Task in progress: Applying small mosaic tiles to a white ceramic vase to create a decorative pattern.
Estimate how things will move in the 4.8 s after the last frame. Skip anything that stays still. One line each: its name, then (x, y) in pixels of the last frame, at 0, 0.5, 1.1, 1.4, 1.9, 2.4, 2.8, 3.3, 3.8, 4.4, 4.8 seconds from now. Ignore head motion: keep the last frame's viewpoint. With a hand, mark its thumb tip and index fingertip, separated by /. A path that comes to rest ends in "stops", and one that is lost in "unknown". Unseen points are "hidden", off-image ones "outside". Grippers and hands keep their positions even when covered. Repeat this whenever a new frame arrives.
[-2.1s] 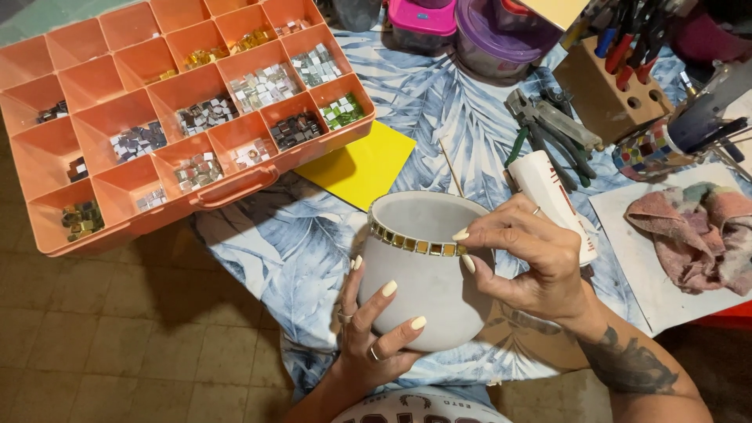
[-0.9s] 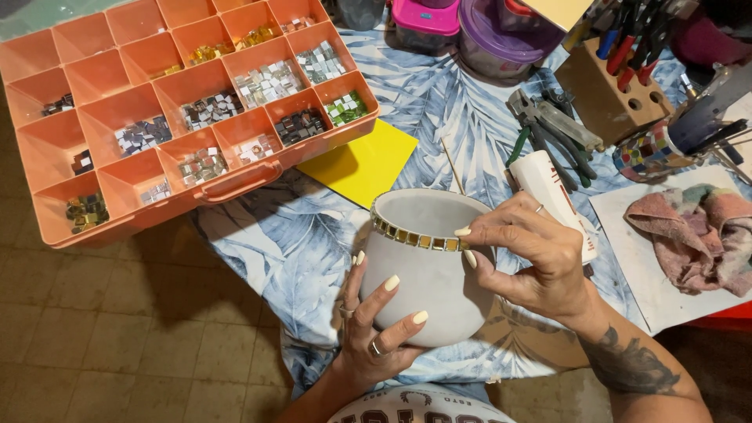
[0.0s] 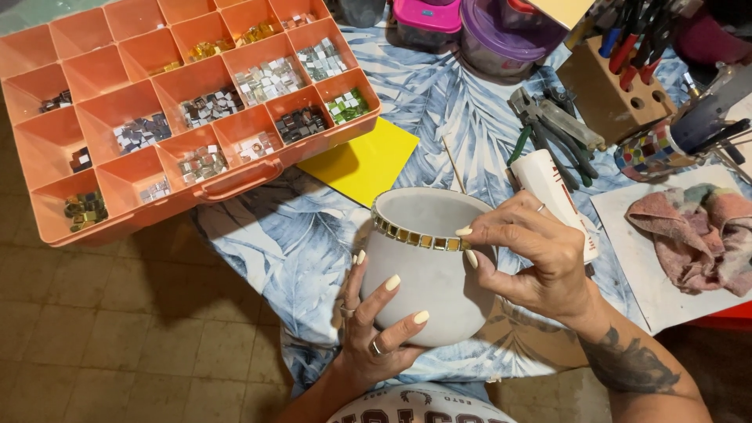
right hand: (469, 249)/(466, 235) (470, 250)/(466, 233) (469, 249)/(469, 235) (471, 249)/(468, 235) (471, 249)/(466, 235) (471, 251)/(466, 235) (490, 255)/(484, 216) (461, 256)/(464, 234) (457, 252)/(458, 236) (466, 256)/(473, 237) (463, 253)/(470, 236)

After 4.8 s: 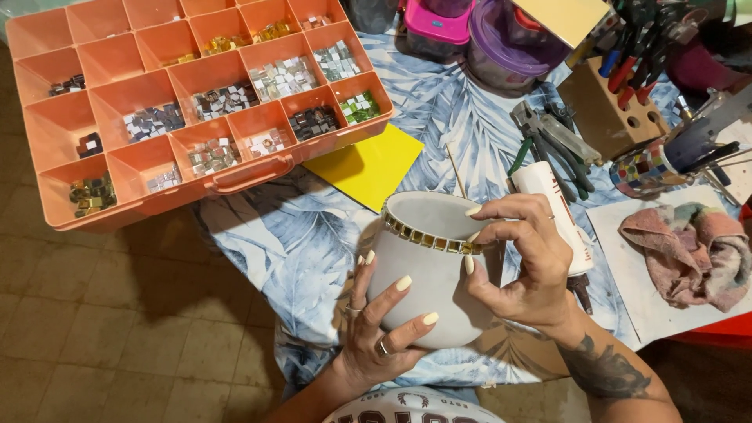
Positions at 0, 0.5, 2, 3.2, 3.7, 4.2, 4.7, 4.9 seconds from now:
left hand: (444, 329)/(427, 318) (445, 329)/(426, 318) (446, 334)/(423, 318) (448, 338)/(424, 319) (444, 333)/(423, 317) (425, 334)/(415, 320) (441, 338)/(410, 320) (440, 339)/(408, 318)
right hand: (473, 255)/(480, 238) (474, 253)/(480, 238) (479, 255)/(471, 236) (481, 253)/(471, 239) (549, 241)/(550, 212) (530, 281)/(534, 251) (465, 260)/(471, 238) (462, 257)/(467, 240)

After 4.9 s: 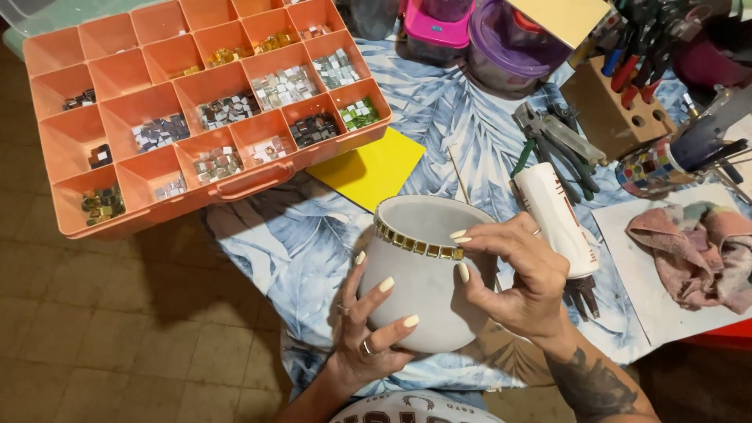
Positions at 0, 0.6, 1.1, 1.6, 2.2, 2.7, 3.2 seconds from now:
right hand: (461, 259)/(465, 243) (463, 257)/(462, 243) (462, 259)/(464, 245) (463, 259)/(463, 246) (463, 260)/(464, 243) (490, 264)/(491, 230) (540, 277)/(525, 254)

